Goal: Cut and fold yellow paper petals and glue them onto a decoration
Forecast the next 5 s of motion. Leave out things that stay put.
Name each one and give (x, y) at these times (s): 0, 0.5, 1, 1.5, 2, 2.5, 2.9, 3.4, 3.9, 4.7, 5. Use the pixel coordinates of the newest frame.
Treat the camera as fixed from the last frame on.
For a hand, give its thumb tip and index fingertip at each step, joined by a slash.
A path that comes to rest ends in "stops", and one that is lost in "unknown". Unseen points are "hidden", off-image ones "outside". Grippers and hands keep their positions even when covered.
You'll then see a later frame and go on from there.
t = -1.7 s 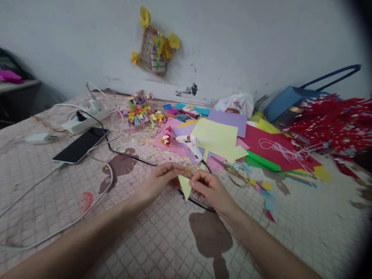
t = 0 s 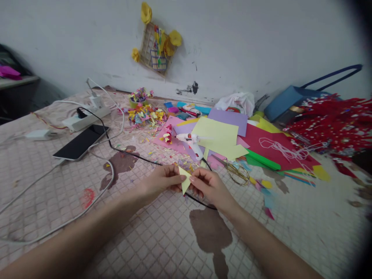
small pale yellow paper square: (185, 179) (187, 180) (182, 170) (192, 164) (192, 173) (188, 173) (180, 159) stops
gold-handled scissors: (232, 169) (232, 169) (232, 169) (231, 167) (206, 170) (205, 173) (200, 176) (199, 181) stops
left hand: (188, 177)/(184, 180) (193, 186)/(190, 190) (184, 170)/(181, 172) (193, 168)/(190, 168) (193, 174)/(188, 175) (195, 176)/(192, 177) (185, 162)/(182, 162) (183, 160)/(181, 160) stops
right hand: (190, 177)/(192, 184) (191, 176)/(194, 183) (203, 174)/(208, 181) (234, 170)/(242, 172) (201, 180)/(201, 180) (193, 183)/(195, 188) (196, 183)/(201, 192) (193, 187)/(203, 197) stops

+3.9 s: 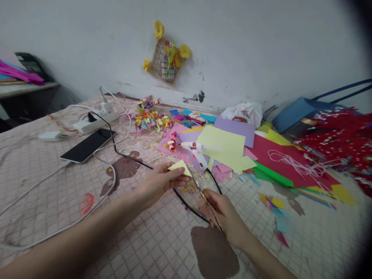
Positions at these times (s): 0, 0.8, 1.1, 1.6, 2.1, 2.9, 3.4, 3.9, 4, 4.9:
small pale yellow paper square: (181, 167) (181, 167) (181, 167) (181, 167) (181, 167) (181, 167) (184, 183) (185, 178) (182, 176) (194, 193)
gold-handled scissors: (203, 195) (202, 196) (202, 196) (203, 196) (202, 196) (203, 193) (208, 186) (213, 185) (222, 184) (243, 181)
left hand: (187, 170)/(184, 170) (186, 170)/(184, 170) (186, 170)/(184, 170) (186, 171)/(184, 170) (186, 170)/(183, 170) (186, 170)/(183, 170) (192, 181)/(187, 181) (191, 182)/(187, 179) (190, 181)/(186, 177) (198, 197)/(193, 198)
right hand: (196, 199)/(207, 212) (196, 199)/(206, 213) (195, 200)/(207, 213) (195, 200)/(207, 213) (194, 200)/(206, 213) (197, 197)/(206, 212) (203, 191)/(209, 203) (215, 193)/(220, 196) (224, 189)/(230, 191) (200, 195)/(200, 200)

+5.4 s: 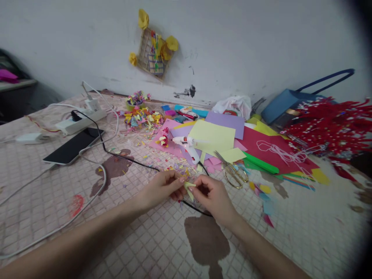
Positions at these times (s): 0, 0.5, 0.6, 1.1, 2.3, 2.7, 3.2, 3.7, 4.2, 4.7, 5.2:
small pale yellow paper square: (189, 189) (192, 187) (192, 187) (189, 187) (190, 177) (189, 181) (188, 182) (186, 184) (186, 185) (188, 187) (190, 192)
left hand: (189, 179)/(185, 187) (188, 180)/(186, 188) (187, 181)/(187, 188) (187, 186)/(186, 180) (189, 184)/(183, 183) (188, 184)/(182, 183) (190, 185)/(183, 175) (190, 185)/(185, 187) (188, 185)/(184, 189) (187, 185)/(184, 189) (190, 189)/(185, 194)
right hand: (191, 188)/(195, 193) (195, 182)/(198, 190) (194, 182)/(197, 190) (196, 178)/(196, 185) (195, 184)/(198, 185) (193, 184)/(196, 176) (191, 185)/(192, 187) (191, 184)/(192, 189) (190, 185)/(192, 189) (195, 181)/(194, 187) (193, 186)/(195, 196)

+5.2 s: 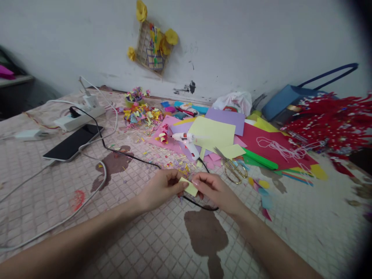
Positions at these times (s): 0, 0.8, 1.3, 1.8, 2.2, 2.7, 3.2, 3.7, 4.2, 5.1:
small pale yellow paper square: (189, 187) (189, 186) (188, 186) (190, 182) (190, 183) (187, 189) (186, 182) (186, 183) (189, 182) (189, 176)
left hand: (189, 184)/(185, 189) (192, 187)/(186, 190) (193, 189)/(186, 194) (195, 194)/(188, 198) (192, 187)/(185, 189) (188, 178)/(186, 194) (187, 180)/(183, 176) (189, 181)/(184, 177) (187, 179)/(185, 176) (183, 176)/(185, 174)
right hand: (193, 181)/(194, 191) (192, 185)/(197, 191) (192, 184)/(195, 191) (193, 181)/(198, 190) (193, 182)/(199, 190) (198, 186)/(190, 187) (201, 175)/(195, 177) (190, 182)/(194, 188) (191, 180)/(196, 188) (198, 176)/(195, 174)

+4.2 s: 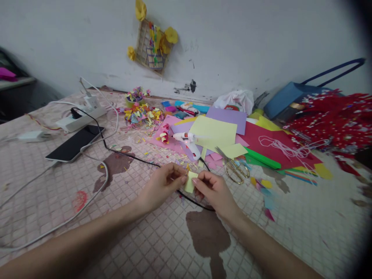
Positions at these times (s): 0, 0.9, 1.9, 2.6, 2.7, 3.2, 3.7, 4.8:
small pale yellow paper square: (191, 182) (190, 176) (191, 172) (189, 175) (189, 175) (187, 178) (186, 177) (185, 180)
right hand: (193, 180)/(198, 189) (200, 177)/(197, 174) (197, 178)/(199, 179) (194, 179)/(197, 182) (194, 179)/(196, 182) (192, 179)/(195, 183) (191, 180)/(195, 176) (191, 180)/(193, 187)

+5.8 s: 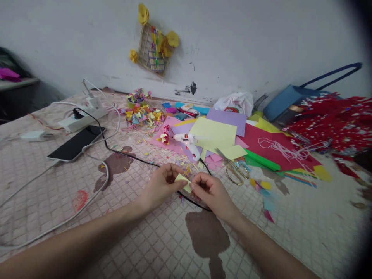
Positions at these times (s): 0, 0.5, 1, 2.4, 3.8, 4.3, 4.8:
small pale yellow paper square: (184, 183) (185, 183) (187, 188) (189, 185) (190, 187) (193, 180) (193, 185)
left hand: (189, 182)/(183, 174) (188, 179)/(182, 173) (190, 184)/(186, 176) (194, 190)/(189, 182) (193, 184)/(189, 198) (195, 192)/(190, 199) (191, 194)/(188, 200)
right hand: (191, 185)/(193, 191) (190, 183)/(193, 190) (189, 186)/(193, 191) (191, 185)/(197, 190) (192, 185)/(198, 191) (194, 180)/(200, 188) (194, 179)/(195, 183)

